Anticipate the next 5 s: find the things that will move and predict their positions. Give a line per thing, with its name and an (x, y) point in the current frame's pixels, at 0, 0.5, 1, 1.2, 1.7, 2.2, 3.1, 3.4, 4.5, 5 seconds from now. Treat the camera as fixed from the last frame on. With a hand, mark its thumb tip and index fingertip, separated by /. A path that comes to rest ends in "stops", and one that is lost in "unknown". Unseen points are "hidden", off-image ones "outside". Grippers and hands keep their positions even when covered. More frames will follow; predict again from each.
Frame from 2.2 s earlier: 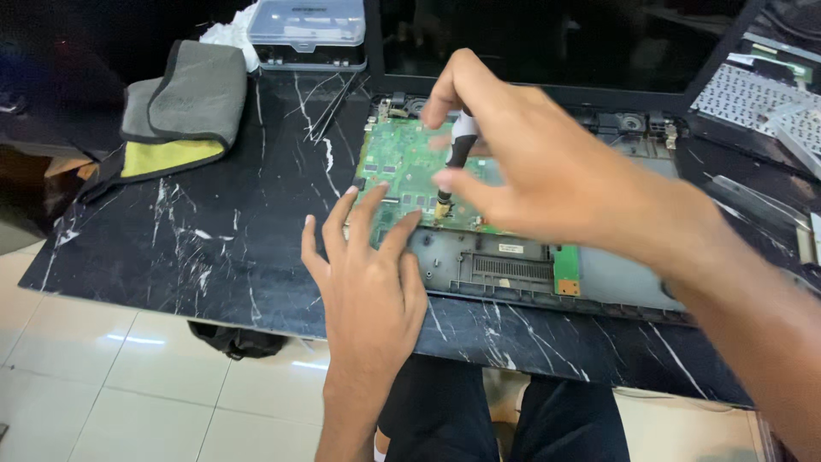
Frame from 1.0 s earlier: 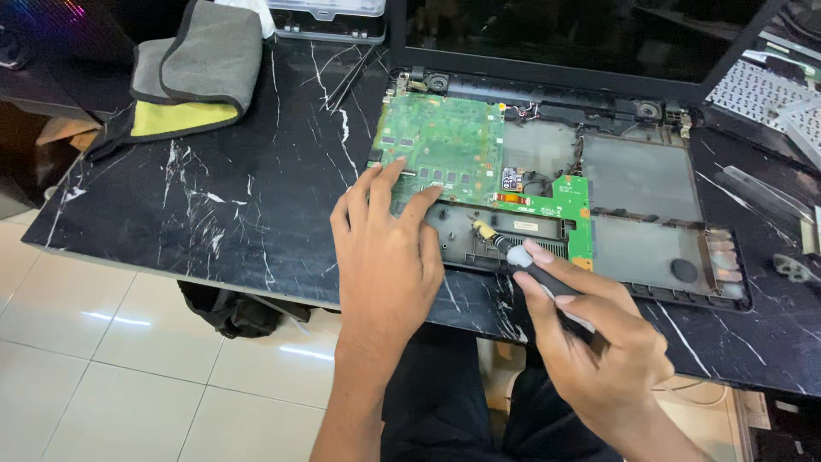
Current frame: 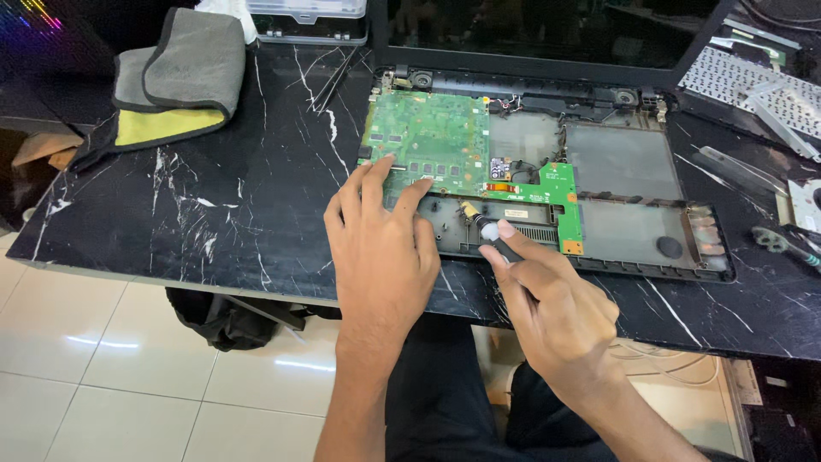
black and gray precision screwdriver: (505, 249) (591, 231) (598, 225) (611, 225) (621, 231) (618, 242) (652, 255) (640, 250) (620, 243) (656, 102)
left hand: (410, 220)/(425, 181) (451, 217)/(444, 190) (476, 196)/(481, 193) (466, 202)/(475, 202) (552, 221)/(543, 194) (534, 224)/(541, 216) (478, 216)/(487, 223) (485, 215)/(499, 222) (498, 221)/(511, 225) (457, 195)/(486, 171)
right hand: (487, 254)/(519, 268) (603, 215)/(661, 237) (617, 212)/(657, 226) (625, 214)/(669, 225) (628, 220)/(674, 231) (622, 234)/(665, 238) (663, 247)/(728, 259) (648, 242)/(717, 254) (639, 240)/(685, 242) (620, 119)/(693, 21)

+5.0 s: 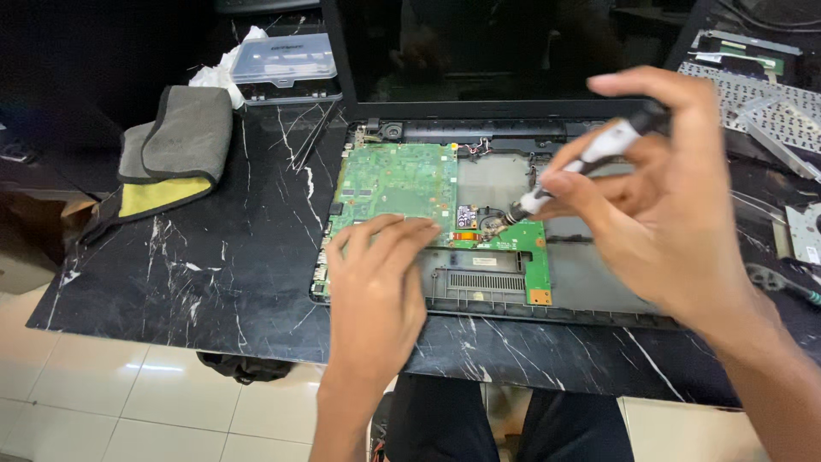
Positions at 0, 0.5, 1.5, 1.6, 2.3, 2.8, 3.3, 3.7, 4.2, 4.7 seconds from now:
black and gray precision screwdriver: (579, 167) (488, 175) (465, 172) (461, 171) (453, 175) (449, 177) (447, 183) (443, 184) (452, 178) (456, 179)
left hand: (411, 255)/(437, 230) (417, 262)/(438, 245) stops
right hand: (548, 183)/(601, 90) (470, 189)/(475, 108) (434, 209)/(459, 166) (423, 207)/(460, 156) (447, 206)/(428, 171) (426, 213)/(422, 180) (410, 219)/(431, 170) (438, 215)/(413, 189) (422, 209)/(432, 171) (422, 215)/(455, 168)

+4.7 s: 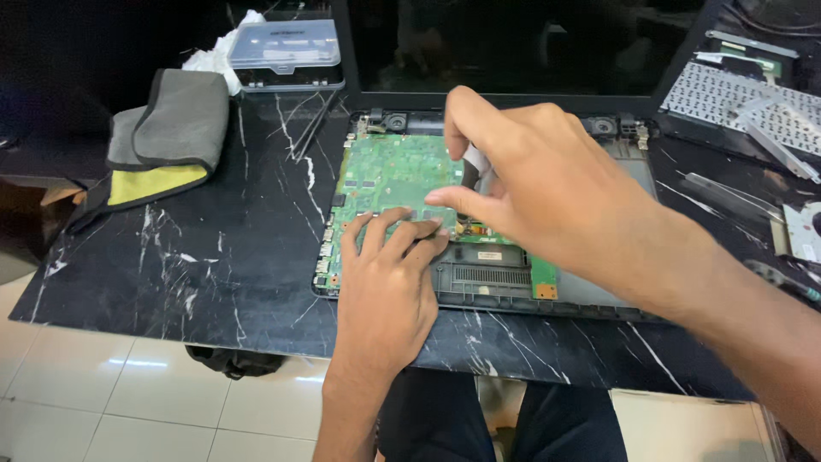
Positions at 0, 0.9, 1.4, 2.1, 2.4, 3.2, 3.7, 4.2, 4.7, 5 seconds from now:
black and gray precision screwdriver: (471, 172) (527, 175) (668, 290) (688, 322) (672, 331) (662, 327) (678, 348) (662, 335) (663, 327) (657, 320)
left hand: (422, 265)/(449, 241) (420, 259)/(442, 234) (571, 312)/(564, 283) (581, 294)/(586, 288) (569, 303)/(576, 291) (529, 303)/(532, 304) (487, 300)/(463, 302) (487, 302)/(460, 272) (491, 302)/(467, 275) (500, 308)/(471, 276)
right hand: (434, 209)/(471, 160) (489, 201)/(516, 159) (654, 303)/(747, 283) (674, 321)/(769, 343) (666, 337)/(708, 356) (643, 332)/(701, 369) (676, 337)/(743, 378) (677, 330)/(779, 369) (679, 330)/(773, 352) (671, 326)/(760, 337)

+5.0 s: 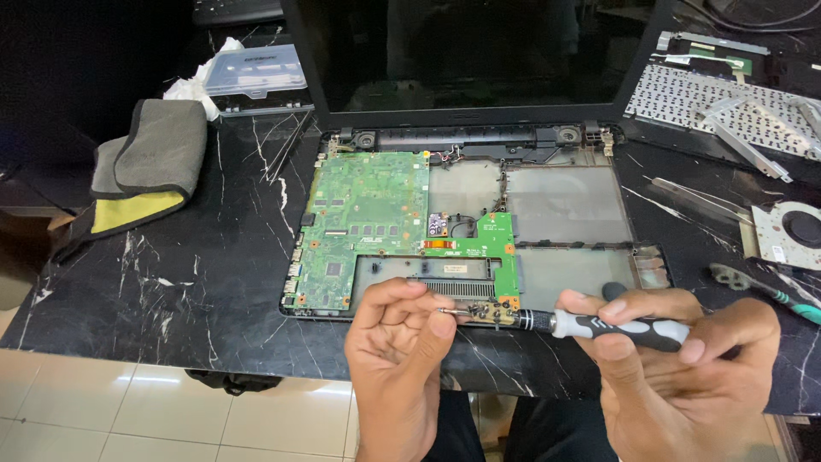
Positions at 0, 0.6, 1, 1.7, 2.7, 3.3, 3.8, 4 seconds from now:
black and gray precision screwdriver: (597, 329) (619, 306) (535, 134) (477, 132) (447, 147) (457, 141) (447, 143) (453, 146)
left hand: (447, 321)/(421, 291) (465, 334)/(432, 276) (482, 276)/(444, 230) (473, 263)/(440, 225) stops
right hand: (609, 335)/(692, 344) (629, 305)/(703, 310) (508, 148)/(548, 85) (461, 148)/(470, 95) (416, 181)/(445, 139) (423, 176)/(457, 124) (430, 173)/(437, 137) (415, 176)/(454, 129)

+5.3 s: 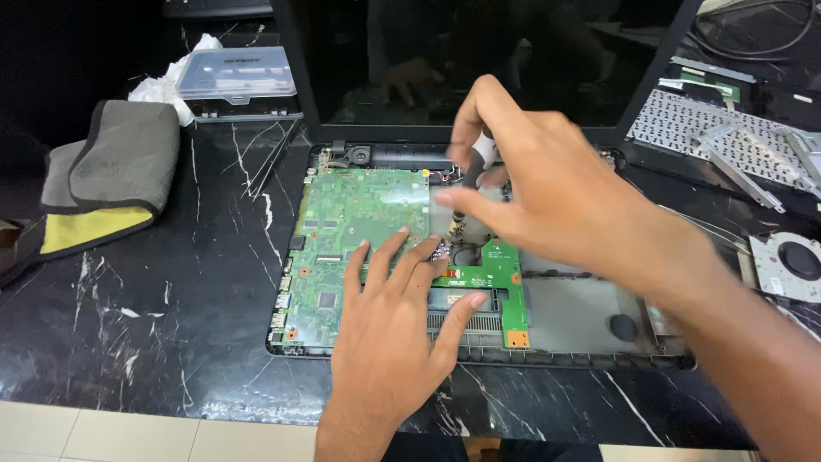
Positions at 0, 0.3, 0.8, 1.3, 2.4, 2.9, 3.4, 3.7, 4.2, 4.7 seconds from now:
black and gray precision screwdriver: (475, 168) (478, 172) (571, 189) (598, 225) (596, 267) (585, 279) (581, 293) (588, 300) (618, 306) (670, 317)
left hand: (479, 298)/(445, 270) (475, 301)/(445, 262) (482, 307)/(444, 260) (472, 301)/(451, 252) (432, 307)/(444, 309) (500, 338)/(507, 322) (504, 329)/(502, 328) (492, 318)/(499, 311) (492, 325)/(514, 321) (497, 309)/(495, 304)
right hand: (437, 202)/(467, 155) (465, 195)/(462, 157) (539, 205)/(578, 155) (584, 239)/(634, 191) (599, 271)/(646, 242) (586, 281)/(636, 257) (586, 294)/(640, 273) (585, 307)/(642, 292) (589, 299)/(672, 308) (684, 313)/(770, 308)

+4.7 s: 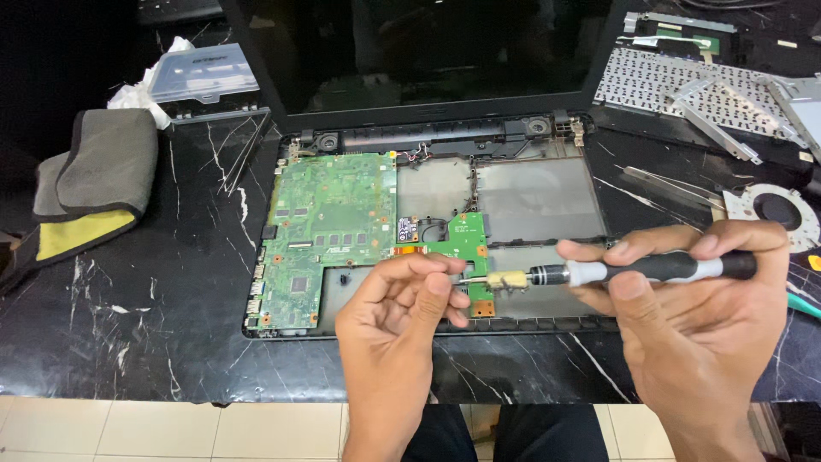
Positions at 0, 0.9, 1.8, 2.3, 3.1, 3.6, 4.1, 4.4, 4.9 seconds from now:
black and gray precision screwdriver: (611, 272) (608, 282) (619, 159) (507, 138) (493, 135) (474, 133) (476, 139) stops
left hand: (443, 277)/(444, 273) (447, 304)/(444, 303) (467, 279)/(446, 238) (495, 273)/(461, 246) stops
right hand: (623, 267)/(703, 254) (626, 285)/(702, 275) (599, 156)/(699, 72) (485, 152)/(508, 61) (467, 163)/(489, 118) (451, 162)/(460, 122) (461, 166)/(464, 119) (476, 156)/(474, 123) (465, 169)/(470, 122)

